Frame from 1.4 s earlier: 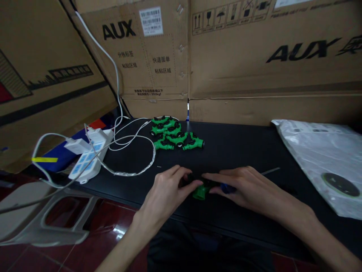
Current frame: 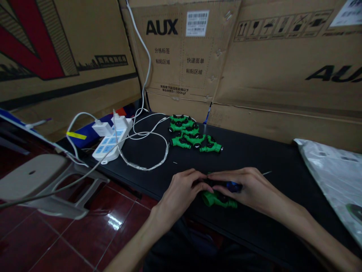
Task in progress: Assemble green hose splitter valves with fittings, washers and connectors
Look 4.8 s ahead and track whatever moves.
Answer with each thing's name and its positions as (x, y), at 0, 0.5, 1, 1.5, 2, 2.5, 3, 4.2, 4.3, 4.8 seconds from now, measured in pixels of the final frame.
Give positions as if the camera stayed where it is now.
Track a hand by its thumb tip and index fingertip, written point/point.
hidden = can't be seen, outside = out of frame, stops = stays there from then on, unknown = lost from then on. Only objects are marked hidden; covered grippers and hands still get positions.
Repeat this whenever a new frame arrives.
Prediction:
blue-handled screwdriver: (236, 186) (233, 188) (228, 184) (229, 181) (230, 184) (225, 185) (226, 175) (227, 180) (227, 179) (248, 162)
left hand: (208, 186)/(210, 186) (211, 202)/(207, 186) (209, 203)/(208, 190) (209, 201)/(210, 189) (209, 201)/(210, 188) (209, 201)/(209, 188) (208, 200)/(209, 187) (208, 201)/(210, 182) (209, 201)/(207, 182) (217, 184)/(213, 168)
right hand: (217, 187)/(208, 178) (220, 188)/(208, 185) (218, 187)/(209, 188) (218, 184)/(214, 187) (219, 187)/(211, 186) (220, 185)/(211, 185) (219, 182)/(211, 185) (218, 184)/(213, 186) (217, 183)/(211, 182) (223, 174)/(220, 170)

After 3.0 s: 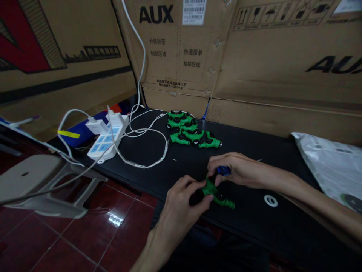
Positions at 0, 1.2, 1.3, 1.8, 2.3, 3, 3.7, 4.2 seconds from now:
blue-handled screwdriver: (226, 170) (227, 175) (227, 174) (250, 156) (233, 165) (233, 175) stops
small black valve knob: hidden hidden hidden (223, 165) (216, 171) hidden hidden hidden
left hand: (208, 196)/(209, 182) (209, 196)/(210, 178) (209, 196)/(207, 178) (218, 179)/(213, 164) (214, 193)/(208, 176) (211, 193)/(209, 183) stops
right hand: (219, 177)/(211, 181) (219, 179)/(213, 182) (218, 178)/(211, 178) (224, 169)/(221, 165) (219, 172)/(214, 173) (221, 175)/(215, 182) (217, 176)/(210, 175) (216, 177)/(212, 181)

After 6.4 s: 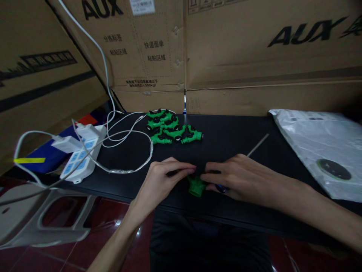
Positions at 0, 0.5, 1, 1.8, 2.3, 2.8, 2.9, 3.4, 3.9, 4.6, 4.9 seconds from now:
green Y-shaped hose splitter: (197, 185) (198, 185) (200, 184) (203, 181) (203, 182) (203, 181) (202, 181) (203, 183) (212, 172) stops
blue-handled screwdriver: (224, 187) (223, 186) (253, 143) hidden hidden hidden hidden hidden (236, 85) (227, 97) hidden
left hand: (190, 172)/(196, 168) (191, 174)/(197, 167) (192, 175)/(196, 173) (195, 174)/(198, 173) (195, 174)/(198, 173) (195, 175)/(197, 174) (195, 175)/(197, 174) (196, 176)/(200, 176) (209, 173)/(207, 165) stops
right hand: (214, 184)/(201, 182) (216, 183)/(202, 181) (199, 162)/(196, 151) unknown

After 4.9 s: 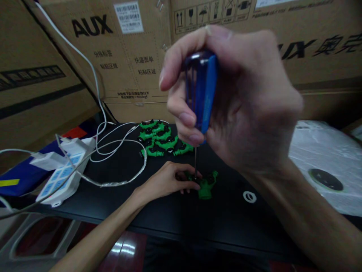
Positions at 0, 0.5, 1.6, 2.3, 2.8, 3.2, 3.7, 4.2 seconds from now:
blue-handled screwdriver: hidden hidden (198, 130) (203, 124) (208, 124) (212, 120) (209, 119) (206, 125)
left hand: (202, 190)/(201, 180) (202, 189)/(201, 180) (201, 188)/(202, 180) (197, 177)/(196, 172) (208, 167)/(197, 163) (206, 163)/(206, 161) (204, 162)/(203, 158) (205, 164)/(204, 158)

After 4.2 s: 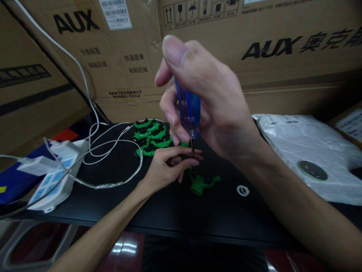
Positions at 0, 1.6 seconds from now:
blue-handled screwdriver: (191, 122) (198, 112)
left hand: (198, 161)/(198, 155) (197, 180)/(198, 174)

